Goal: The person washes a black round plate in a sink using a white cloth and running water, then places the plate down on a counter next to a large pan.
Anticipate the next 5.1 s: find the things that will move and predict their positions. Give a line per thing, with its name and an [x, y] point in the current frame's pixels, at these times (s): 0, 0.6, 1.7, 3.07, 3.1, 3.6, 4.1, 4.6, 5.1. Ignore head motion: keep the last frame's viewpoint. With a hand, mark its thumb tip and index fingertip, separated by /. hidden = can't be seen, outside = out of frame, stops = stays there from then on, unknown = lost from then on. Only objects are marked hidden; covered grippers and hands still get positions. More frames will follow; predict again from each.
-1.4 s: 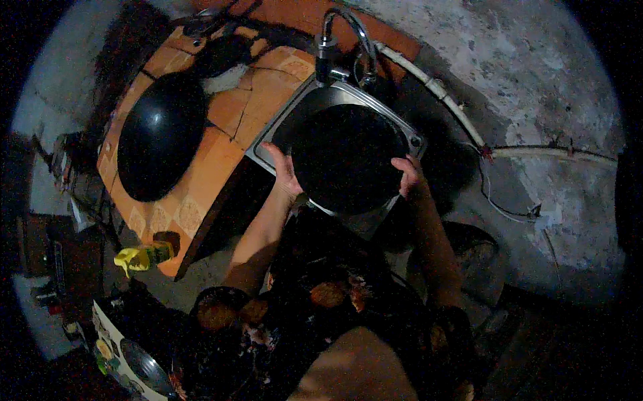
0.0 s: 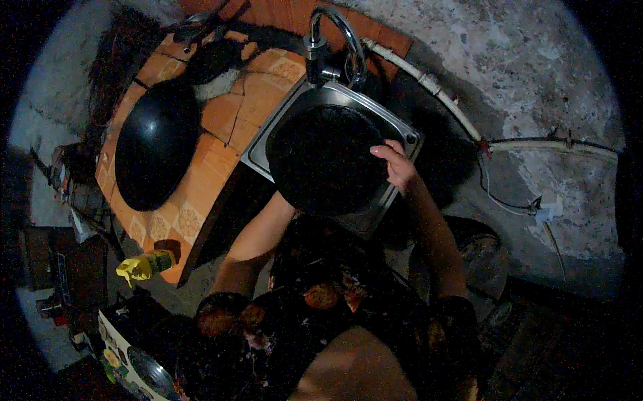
black round plate: [328, 160] [325, 157] [324, 142] [319, 150] [321, 150] [299, 140] [306, 149] [309, 138] [255, 132]
white cloth: hidden [377, 126] [296, 138] [335, 110] [327, 109] [330, 171] [297, 120] [371, 179] [379, 191]
left hand: [299, 136]/[327, 138] [303, 134]/[330, 136] [306, 126]/[331, 127] [300, 132]/[324, 133] [300, 131]/[324, 133] [287, 126]/[311, 128] [283, 133]/[306, 134] [266, 95]/[289, 105] [227, 85]/[245, 103]
right hand: [377, 150]/[375, 142] [380, 130]/[381, 118] [311, 151]/[312, 148] [338, 111]/[340, 104] [329, 111]/[331, 105] [351, 172]/[341, 163] [307, 131]/[304, 121] [366, 180]/[364, 177] [382, 187]/[379, 186]

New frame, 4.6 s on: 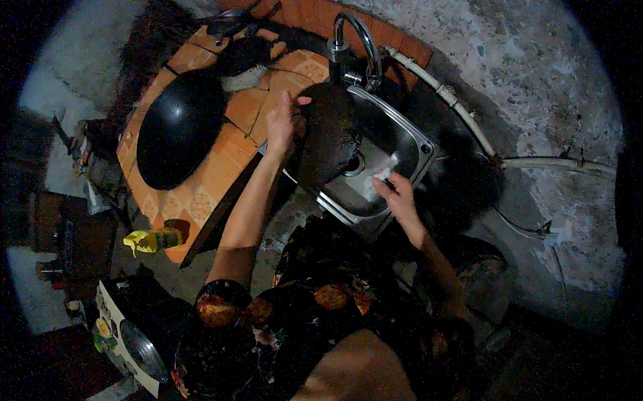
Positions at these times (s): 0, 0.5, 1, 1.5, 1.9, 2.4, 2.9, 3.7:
black round plate: [323, 135] [272, 125] [276, 117] [264, 77] [247, 60] stops
white cloth: [380, 181] [387, 195] [370, 180] hidden hidden hidden hidden hidden
left hand: [286, 91]/[307, 103] [251, 78]/[266, 97] [263, 81]/[268, 98] [262, 53]/[258, 60] [243, 38]/[244, 48] [233, 46]/[234, 50] [231, 41]/[233, 46] [235, 46]/[235, 53]
right hand: [375, 181]/[374, 179] [390, 190]/[388, 189] [366, 174]/[366, 170] [380, 180]/[385, 182] [353, 176]/[356, 179] [362, 176]/[366, 172] [357, 168]/[360, 169] [355, 169]/[361, 166]

